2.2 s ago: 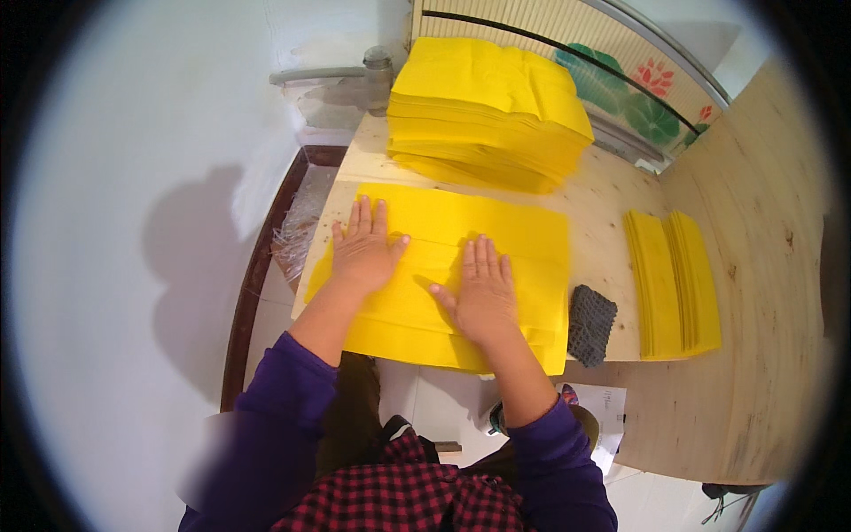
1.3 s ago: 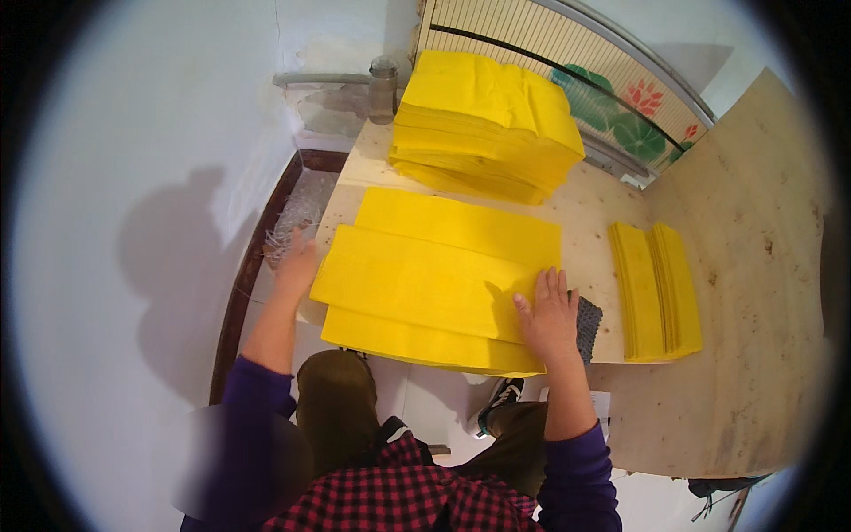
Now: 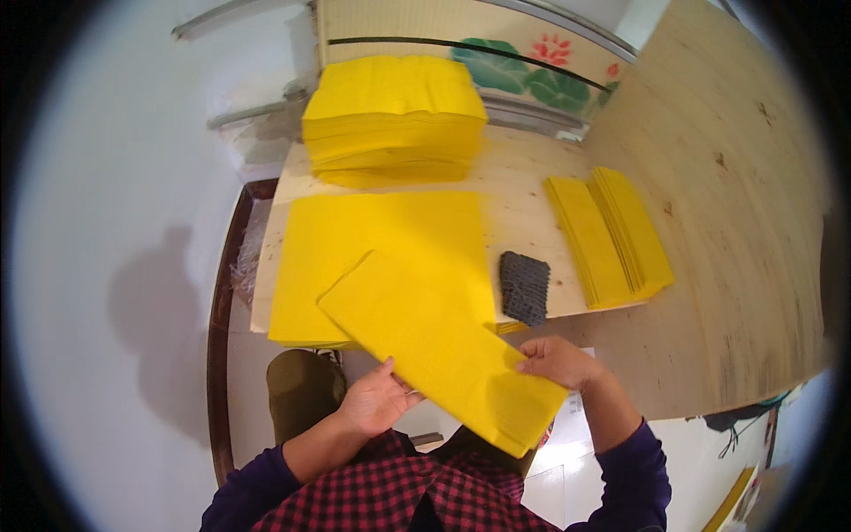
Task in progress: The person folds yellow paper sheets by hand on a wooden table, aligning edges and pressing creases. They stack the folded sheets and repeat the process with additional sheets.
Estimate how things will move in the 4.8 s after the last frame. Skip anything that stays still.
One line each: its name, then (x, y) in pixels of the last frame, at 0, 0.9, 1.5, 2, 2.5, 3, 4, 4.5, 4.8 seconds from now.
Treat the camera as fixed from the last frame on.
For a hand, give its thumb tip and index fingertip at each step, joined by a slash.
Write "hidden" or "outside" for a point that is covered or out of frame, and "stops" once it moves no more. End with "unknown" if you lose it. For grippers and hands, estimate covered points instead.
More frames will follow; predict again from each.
folded yellow paper sheet: (439, 351) (583, 281) (588, 249) (572, 252) (589, 248) (590, 247) (592, 233) stops
left hand: (390, 357)/(416, 348) (550, 222)/(548, 214) (564, 187)/(562, 186) (566, 180)/(550, 171) (559, 197)/(538, 192) (554, 218)/(546, 200) (416, 192)/(407, 179) (272, 299)/(277, 286) (285, 298)/(286, 294)
right hand: (515, 369)/(513, 371) (614, 360)/(611, 356) (624, 297)/(635, 296) (631, 316)/(634, 315) (626, 305)/(629, 308) (622, 301)/(631, 303) (624, 290)/(631, 299) (630, 297)/(631, 291) (508, 287)/(504, 281)

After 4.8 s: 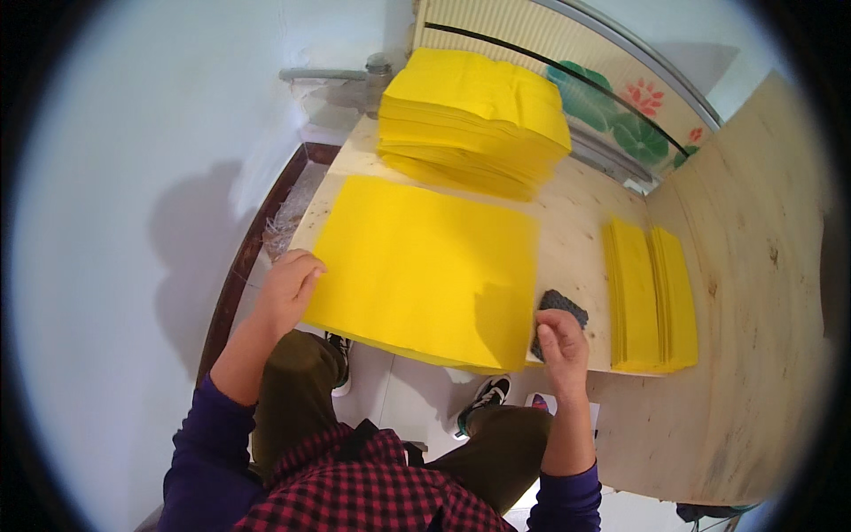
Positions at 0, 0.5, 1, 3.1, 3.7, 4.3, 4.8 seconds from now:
left hand: (317, 273)/(319, 269) (356, 207)/(357, 205) (352, 212)/(355, 209) (337, 241)/(342, 230) (339, 235)/(344, 224) (343, 231)/(349, 222) (336, 252)/(343, 238)
right hand: (547, 327)/(544, 320) (513, 252)/(520, 241) (516, 248)/(523, 239) (516, 294)/(519, 280) (513, 282)/(520, 266) (516, 271)/(523, 255) (515, 288)/(520, 266)

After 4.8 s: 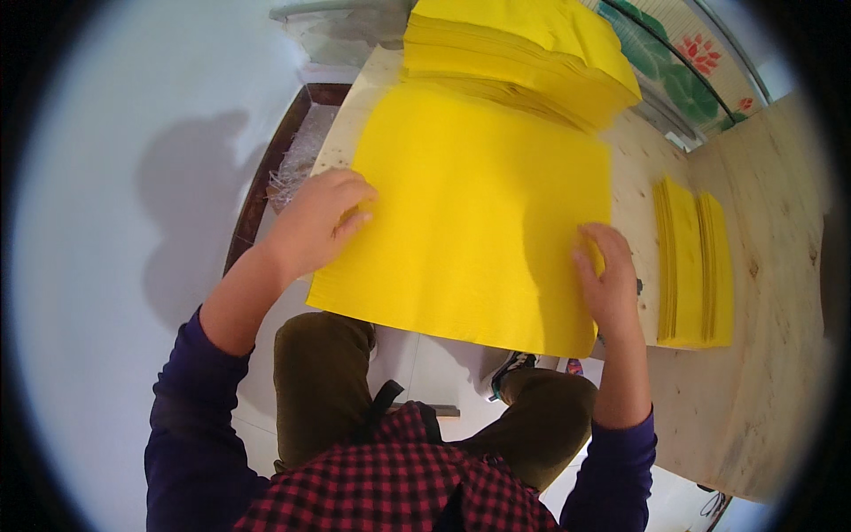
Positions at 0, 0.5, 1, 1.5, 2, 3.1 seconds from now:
left hand: (359, 218)/(367, 199) (348, 252)/(354, 235) (347, 254)/(354, 239) (347, 249)/(354, 240) (346, 255)/(354, 242) (339, 265)/(346, 244)
right hand: (578, 259)/(585, 233) (556, 307)/(562, 287) (561, 305)/(563, 291) (564, 306)/(568, 294) (570, 314)/(573, 302) (612, 307)/(612, 294)

